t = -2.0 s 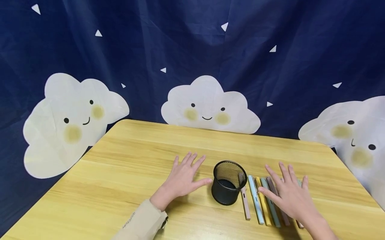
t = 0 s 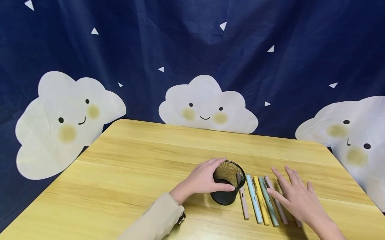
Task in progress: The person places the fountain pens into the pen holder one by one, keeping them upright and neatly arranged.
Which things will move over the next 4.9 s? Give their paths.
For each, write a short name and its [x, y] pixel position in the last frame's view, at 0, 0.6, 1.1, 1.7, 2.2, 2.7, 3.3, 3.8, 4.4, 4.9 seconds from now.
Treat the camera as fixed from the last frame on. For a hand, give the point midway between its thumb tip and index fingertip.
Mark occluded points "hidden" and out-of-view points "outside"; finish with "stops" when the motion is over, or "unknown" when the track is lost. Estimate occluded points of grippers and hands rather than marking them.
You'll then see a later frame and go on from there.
right hand: [270, 179] [270, 180] [275, 183] [286, 186] [293, 185] [295, 184] [293, 182] [292, 185] [298, 189] [300, 188]

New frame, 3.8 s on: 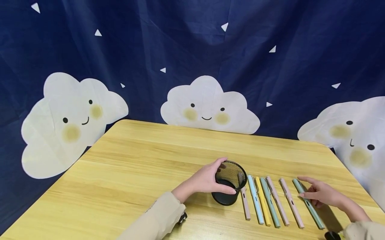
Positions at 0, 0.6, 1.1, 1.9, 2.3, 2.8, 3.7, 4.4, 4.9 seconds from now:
mint green fountain pen: [307, 203] [311, 203] [311, 202] [312, 199] [309, 197] [303, 191] [293, 182] [283, 174] [276, 170]
right hand: [294, 186] [301, 190] [302, 189] [306, 184] [300, 181] [297, 174] [289, 166] [283, 159] [278, 155]

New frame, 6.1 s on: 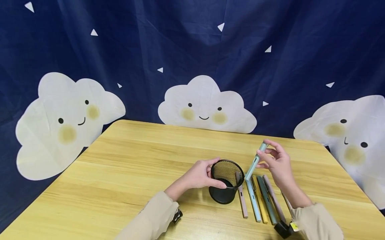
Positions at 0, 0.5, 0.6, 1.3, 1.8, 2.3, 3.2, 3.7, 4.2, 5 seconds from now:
mint green fountain pen: [256, 161] [250, 160] [249, 160] [241, 161] [237, 164] [234, 168] [232, 173] [227, 179] stops
right hand: [260, 147] [255, 146] [254, 145] [250, 148] [241, 149] [237, 152] [234, 155] [230, 160] [230, 159] [236, 159]

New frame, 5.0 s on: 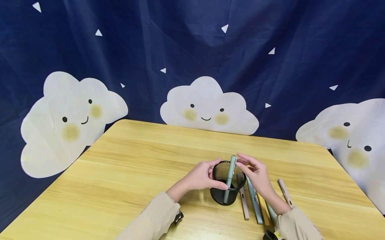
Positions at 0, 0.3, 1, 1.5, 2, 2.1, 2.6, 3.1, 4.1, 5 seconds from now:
right hand: [238, 160] [241, 162] [252, 167] [257, 169] [265, 171] [267, 171] [275, 176] [280, 179] [283, 185] [281, 186]

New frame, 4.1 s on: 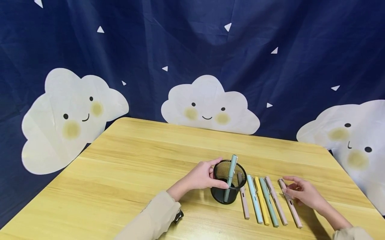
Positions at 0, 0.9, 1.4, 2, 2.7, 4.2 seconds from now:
pale pink fountain pen: [290, 203] [290, 202] [291, 202] [291, 203] [290, 203] [283, 193]
right hand: [283, 185] [282, 186] [281, 187] [282, 188] [282, 188] [278, 176]

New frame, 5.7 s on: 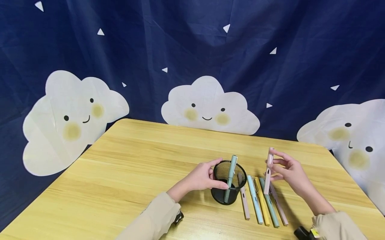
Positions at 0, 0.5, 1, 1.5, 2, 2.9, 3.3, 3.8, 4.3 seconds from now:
pale pink fountain pen: [269, 171] [262, 163] [256, 158] [249, 160] [243, 163] [237, 172] [236, 173] [234, 179] [231, 179]
right hand: [270, 158] [264, 150] [259, 147] [251, 149] [245, 154] [237, 157] [236, 158] [236, 161] [237, 161]

